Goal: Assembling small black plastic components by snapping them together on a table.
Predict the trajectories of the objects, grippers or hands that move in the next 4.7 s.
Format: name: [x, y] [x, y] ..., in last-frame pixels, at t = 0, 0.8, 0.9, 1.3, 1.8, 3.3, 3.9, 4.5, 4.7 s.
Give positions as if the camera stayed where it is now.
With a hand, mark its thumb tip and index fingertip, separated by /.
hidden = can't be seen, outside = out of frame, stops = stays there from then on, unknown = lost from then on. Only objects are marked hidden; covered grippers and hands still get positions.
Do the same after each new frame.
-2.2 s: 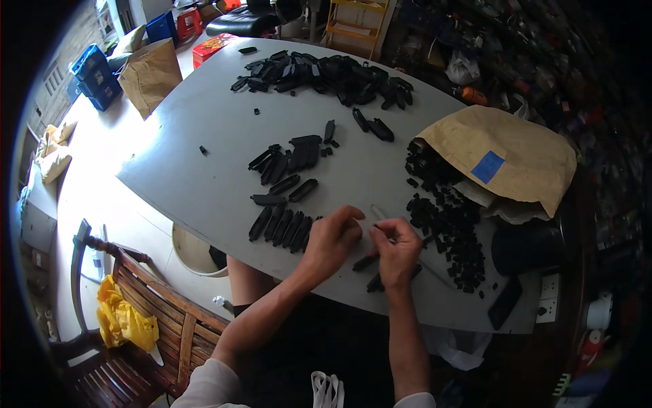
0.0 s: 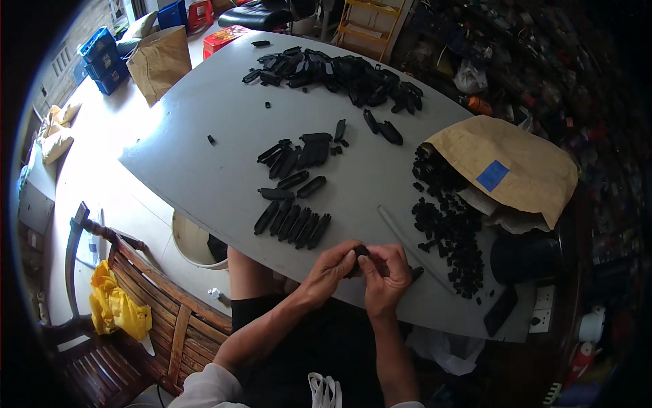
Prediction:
black oblong plastic casing: [358, 259] [353, 262] [354, 264] [352, 265] [352, 267] [352, 270] [354, 254] [350, 232] [361, 233]
left hand: [356, 254]/[367, 255] [352, 263]/[358, 245] [356, 271]/[362, 249] [355, 276]/[354, 254] [349, 276]/[357, 258] [349, 259]/[355, 257] [347, 245]/[349, 249] [347, 241]/[348, 230] [354, 238]/[358, 230]
right hand: [359, 256]/[366, 251] [364, 253]/[368, 253] [365, 254]/[369, 255] [360, 259]/[363, 261] [357, 262]/[362, 265] [354, 265]/[359, 264] [346, 263]/[358, 256] [405, 255]/[407, 250] [425, 264]/[429, 262]

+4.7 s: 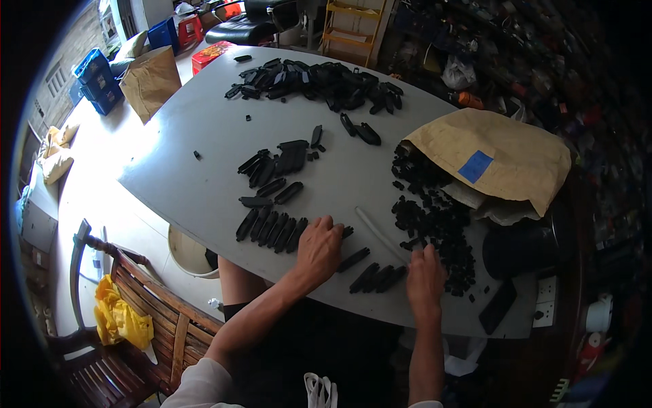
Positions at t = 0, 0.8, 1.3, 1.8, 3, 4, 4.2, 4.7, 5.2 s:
translucent white stick: [393, 251] [382, 254] [387, 233] [392, 240] [407, 246] [409, 253] stops
black oblong plastic casing: [342, 235] [347, 238] [349, 236] [349, 235] [345, 238] [343, 241] [342, 242] [333, 246] [333, 246]
bunch of black plastic casings: [373, 274] [373, 274] [373, 274] [373, 274] [373, 274] [373, 274] [373, 274] [393, 279] [367, 274]
left hand: [335, 240]/[339, 232] [338, 249]/[339, 237] [342, 248]/[341, 242] [344, 248]/[342, 238] [345, 232]/[348, 229] [340, 237]/[354, 229] [336, 244]/[347, 227] [396, 289]/[392, 267] [365, 279]/[356, 260]
right hand: [413, 263]/[416, 261] [395, 275]/[399, 271] [395, 276]/[399, 274] [407, 269]/[408, 269] [415, 268]/[419, 266] [374, 288]/[371, 282] [369, 289]/[365, 282] [418, 296]/[414, 288] [417, 277]/[414, 270]

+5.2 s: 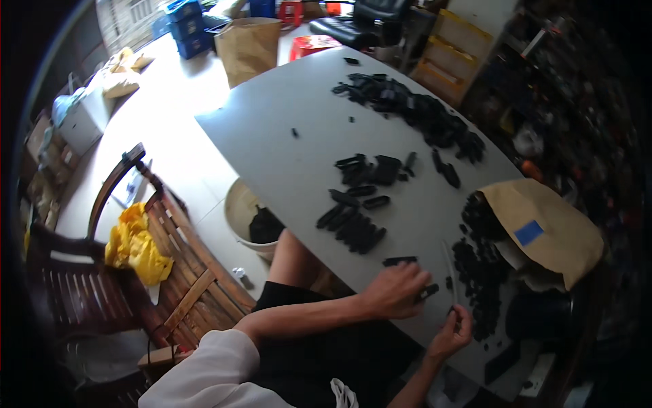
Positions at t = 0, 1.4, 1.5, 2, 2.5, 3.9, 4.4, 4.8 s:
translucent white stick: [452, 280] [452, 280] [452, 280] [452, 280] [452, 280] [452, 280] [451, 288] [421, 290]
black oblong plastic casing: [399, 261] [418, 274] [413, 273] [409, 271] [411, 273] [413, 275] [414, 268] [413, 267]
left hand: [415, 298]/[414, 279] [397, 277]/[408, 267] [398, 279]/[408, 268] [402, 281]/[406, 271] [403, 280]/[407, 273] [399, 270]/[414, 263] [403, 284]/[400, 267] [396, 276]/[400, 266]
right hand: [453, 311]/[453, 304] [419, 282]/[421, 282] [417, 276]/[417, 276] [413, 274]/[415, 274] [422, 276]/[425, 272] [416, 281]/[421, 288] [449, 300]/[456, 297] [424, 304]/[425, 306]

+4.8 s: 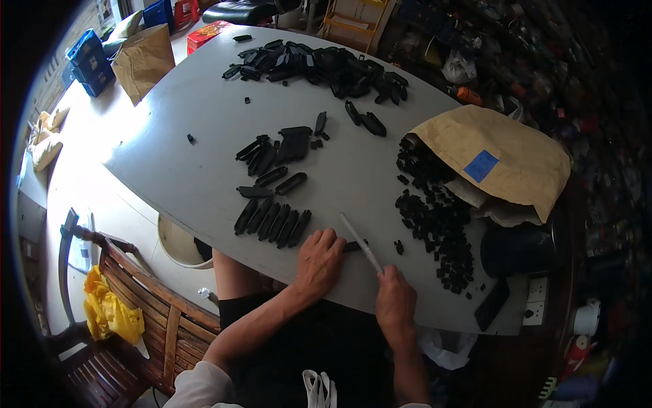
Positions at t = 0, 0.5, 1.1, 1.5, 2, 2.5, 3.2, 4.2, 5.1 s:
translucent white stick: [374, 262] [382, 248] [376, 243] [387, 216] [383, 219] [374, 229] [380, 196] [388, 228] [351, 238]
black oblong plastic casing: [300, 228] [300, 228] [316, 220] [348, 220] [356, 231] [352, 239] [352, 239] hidden hidden
black oblong plastic casing: [287, 228] [287, 228] [287, 228] [287, 228] [287, 228] [325, 219] [342, 210] hidden hidden
left hand: [342, 255]/[343, 244] [344, 255]/[343, 246] [313, 236]/[313, 228] [337, 229]/[343, 222] [348, 248]/[352, 239] [314, 229]/[317, 222] [334, 221]/[334, 215] [257, 248]/[257, 234] [286, 240]/[285, 232]
right hand: [383, 276]/[386, 277] [390, 270]/[390, 272] [386, 266]/[388, 270] [389, 248]/[391, 251] [393, 244]/[395, 249] [384, 247]/[387, 254] [386, 233]/[388, 233] [399, 255]/[395, 265] [362, 258]/[365, 264]

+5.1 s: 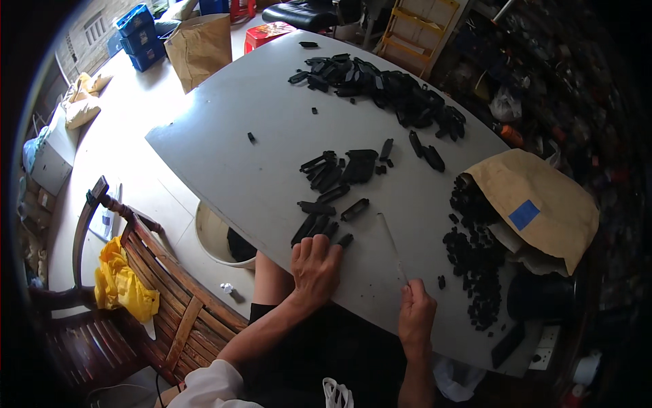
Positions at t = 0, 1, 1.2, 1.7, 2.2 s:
translucent white stick: [399, 265] [413, 261] [393, 279] [420, 260] [411, 271]
black oblong plastic casing: [342, 243] [377, 267] [379, 269] [390, 277] [393, 280]
pair of black plastic casings: [324, 227] [324, 227] [324, 227] [324, 227] [342, 247]
left hand: [336, 257]/[337, 250] [366, 278]/[369, 268] [367, 280]/[370, 270] [378, 286]/[379, 275] [330, 258]/[333, 241]
right hand: [406, 286]/[407, 292] [417, 290]/[416, 294] [407, 295]/[408, 301] [427, 290]/[426, 294] [420, 295]/[421, 301]

